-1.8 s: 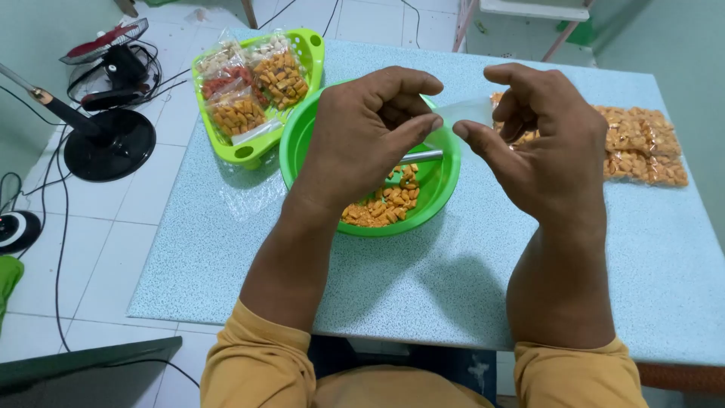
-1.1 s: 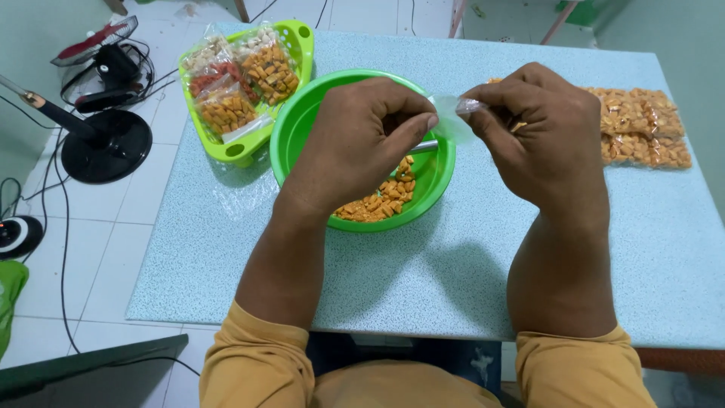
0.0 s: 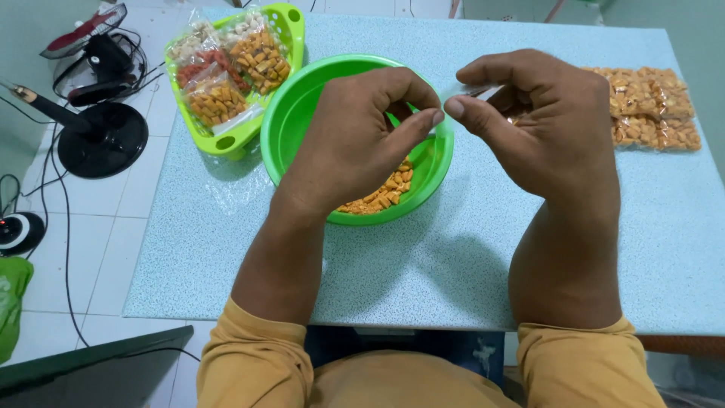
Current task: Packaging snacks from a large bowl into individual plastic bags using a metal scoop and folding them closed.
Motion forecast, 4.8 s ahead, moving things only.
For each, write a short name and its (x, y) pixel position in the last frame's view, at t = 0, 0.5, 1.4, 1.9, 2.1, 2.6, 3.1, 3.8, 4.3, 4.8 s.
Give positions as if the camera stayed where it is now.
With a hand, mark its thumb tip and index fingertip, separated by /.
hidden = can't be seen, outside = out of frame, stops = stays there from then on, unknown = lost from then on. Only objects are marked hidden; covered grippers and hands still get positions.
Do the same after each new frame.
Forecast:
small clear plastic bag: (459, 99) (466, 83) (448, 98) (458, 96) (463, 93) (462, 95) (463, 93) (456, 96) (462, 85) (446, 76)
left hand: (440, 114)/(435, 118) (448, 125)/(444, 130) (435, 111)/(433, 111) (454, 116)/(444, 113) (447, 122)/(446, 112) (446, 119)/(441, 123) (443, 113)/(443, 118) (433, 104)/(439, 99) (444, 103)/(437, 112) (456, 125)/(420, 131)
right hand: (448, 102)/(465, 77) (446, 98)/(470, 70) (433, 109)/(461, 59) (440, 107)/(467, 59) (444, 99)/(464, 65) (443, 100)/(460, 70) (444, 98)/(460, 72) (438, 106)/(452, 80) (447, 91)/(470, 60) (449, 92)/(473, 73)

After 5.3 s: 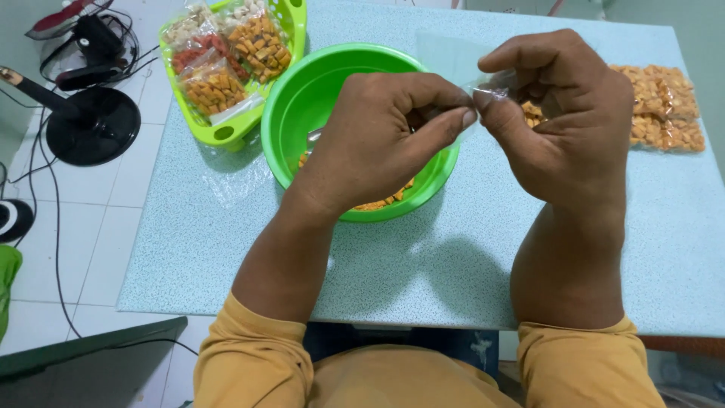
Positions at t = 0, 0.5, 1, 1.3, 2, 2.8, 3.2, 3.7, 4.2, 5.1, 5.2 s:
small clear plastic bag: (462, 66) (446, 42) (463, 69) (480, 107) (495, 73) (490, 71) (477, 47) (475, 41) (474, 39) (463, 45) (476, 45)
left hand: (470, 115)/(473, 114) (464, 75)/(466, 66) (482, 79)/(449, 121) (485, 87)/(460, 120) (501, 111)/(467, 116) (488, 102)/(471, 127) (452, 78)/(464, 56) (437, 60)/(441, 35) (441, 47)/(441, 47) (469, 86)/(459, 60) (456, 78)/(450, 60)
right hand: (474, 86)/(490, 64) (466, 92)/(485, 77) (489, 112)/(495, 118) (510, 146)/(525, 113) (478, 143)/(520, 126) (467, 149)/(487, 149) (467, 88)/(480, 82) (491, 43)/(516, 51) (474, 61)/(516, 88) (466, 75)/(496, 101) (463, 79)/(498, 96)

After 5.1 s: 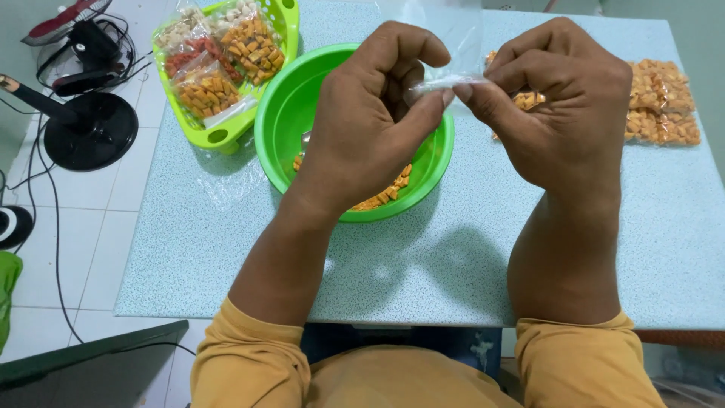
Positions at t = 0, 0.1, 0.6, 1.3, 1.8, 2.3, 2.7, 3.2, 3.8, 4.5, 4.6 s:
small clear plastic bag: (447, 51) (460, 51) (461, 65) (458, 46) (480, 117) (444, 153) (443, 147) (434, 235) (400, 246) (277, 144) (307, 154)
metal scoop: (308, 141) (308, 141) (308, 141) (308, 141) (308, 141) (308, 141) (308, 141) (308, 141) (347, 155) (370, 143) (379, 136)
left hand: (453, 91)/(443, 67) (441, 83)/(433, 66) (435, 80)/(430, 74) (437, 101)/(444, 63) (443, 140)/(463, 131) (424, 162)/(435, 166) (434, 172)/(413, 176) (445, 257)/(450, 250) (409, 244)/(419, 229) (304, 150)/(312, 145) (327, 158)/(323, 144)
right hand: (452, 80)/(483, 104) (450, 84)/(484, 100) (494, 91)/(521, 66) (464, 81)/(507, 85) (512, 68)/(538, 54) (493, 159)/(442, 136) (463, 162)/(448, 129) (466, 100)/(461, 94) (410, 160)/(403, 139) (398, 96)/(399, 93) (411, 87)/(411, 84)

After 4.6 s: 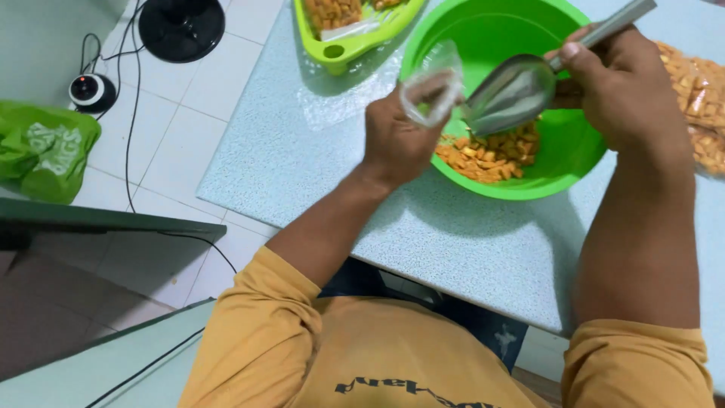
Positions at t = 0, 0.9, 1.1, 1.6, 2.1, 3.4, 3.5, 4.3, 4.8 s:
small clear plastic bag: (432, 88) (438, 94) (432, 142) (477, 195) (467, 204) (438, 163) (438, 165) (442, 160) (404, 140)
metal scoop: (521, 90) (535, 92) (571, 82) (587, 112) (576, 146) (512, 80) (506, 115) (497, 131) (547, 86)
large green plastic bowl: (506, 95) (520, 95) (528, 97) (528, 97) (528, 97) (528, 123) (536, 126) (524, 128) (509, 105)
left hand: (453, 99)/(452, 83) (460, 107)/(442, 64) (465, 162)/(459, 131) (474, 224)/(473, 226) (481, 226)/(477, 219) (455, 182)/(458, 160) (452, 182)/(461, 156) (455, 180)/(461, 155) (427, 153)/(415, 128)
right hand: (565, 47)/(564, 45) (578, 40)/(581, 41) (626, 23)/(638, 60) (646, 48)/(652, 92) (659, 86)/(610, 73) (574, 36)/(544, 41) (543, 64)/(533, 59) (515, 73)/(512, 81) (572, 44)/(578, 44)

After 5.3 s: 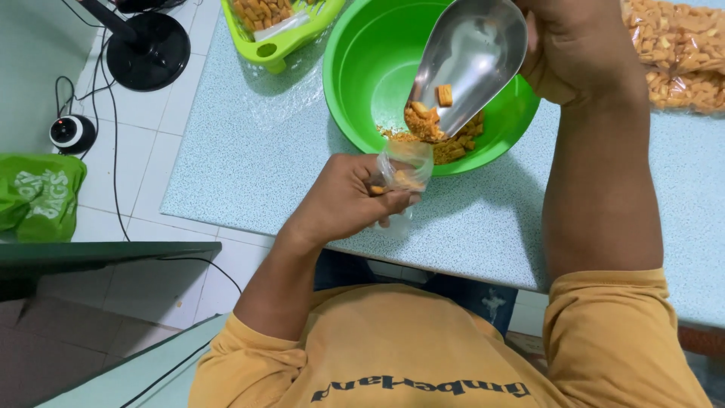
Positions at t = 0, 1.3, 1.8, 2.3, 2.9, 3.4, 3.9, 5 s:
small clear plastic bag: (402, 176) (359, 147) (383, 182) (394, 202) (391, 199) (407, 193) (441, 197) (388, 175)
metal scoop: (476, 57) (471, 88) (476, 84) (422, 97) (448, 82) (457, 90) (417, 96) (481, 38)
large green plastic bowl: (433, 74) (433, 74) (407, 76) (416, 89) (413, 88) (414, 85) (416, 88) (403, 63)
left hand: (416, 198)/(416, 192) (378, 165)/(374, 148) (404, 186)/(392, 160) (402, 205)/(396, 176) (400, 203)/(392, 173) (412, 197)/(404, 165) (436, 204)/(430, 171) (411, 182)/(403, 169)
right hand: outside/(531, 31) (488, 20)/(491, 37) (502, 18)/(507, 27) (437, 42)/(430, 43) (461, 53)/(478, 38) (479, 38)/(483, 32) (428, 47)/(429, 45) outside

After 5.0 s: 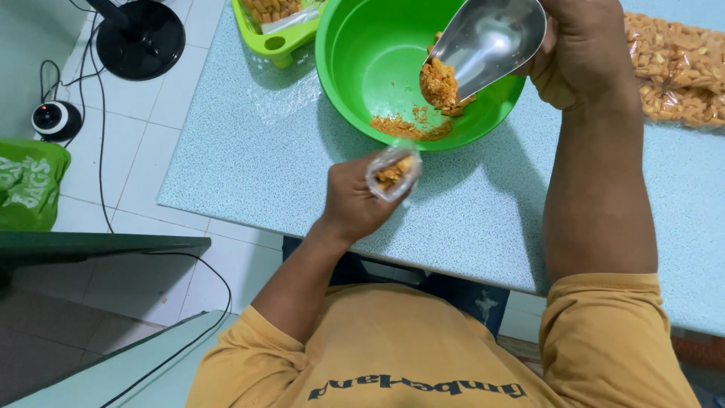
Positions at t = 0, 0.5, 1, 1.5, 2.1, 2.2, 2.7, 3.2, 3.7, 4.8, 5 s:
small clear plastic bag: (393, 173) (413, 181) (416, 182) (412, 181) (417, 178) (417, 181) (416, 190) (406, 185) (347, 147) (397, 178) (401, 174)
metal scoop: (491, 43) (482, 51) (478, 58) (463, 77) (467, 88) (458, 103) (449, 141) (454, 110) (471, 57) (436, 95) (436, 95)
left hand: (416, 182)/(408, 168) (431, 194)/(427, 191) (433, 196)/(428, 197) (431, 198)/(428, 192) (433, 195)/(427, 186) (433, 197)/(421, 194) (435, 210)/(431, 190) (425, 208)/(420, 188) (379, 160)/(371, 149) (417, 192)/(418, 162) (426, 190)/(421, 163)
right hand: outside outside/(546, 25) (518, 3)/(537, 24) (496, 15)/(507, 19) (502, 20)/(520, 47) (497, 21)/(491, 50) (474, 81)/(481, 56) (513, 47)/(502, 47) (511, 42)/(511, 41) (504, 12)/(516, 20) (480, 47)/(485, 55)

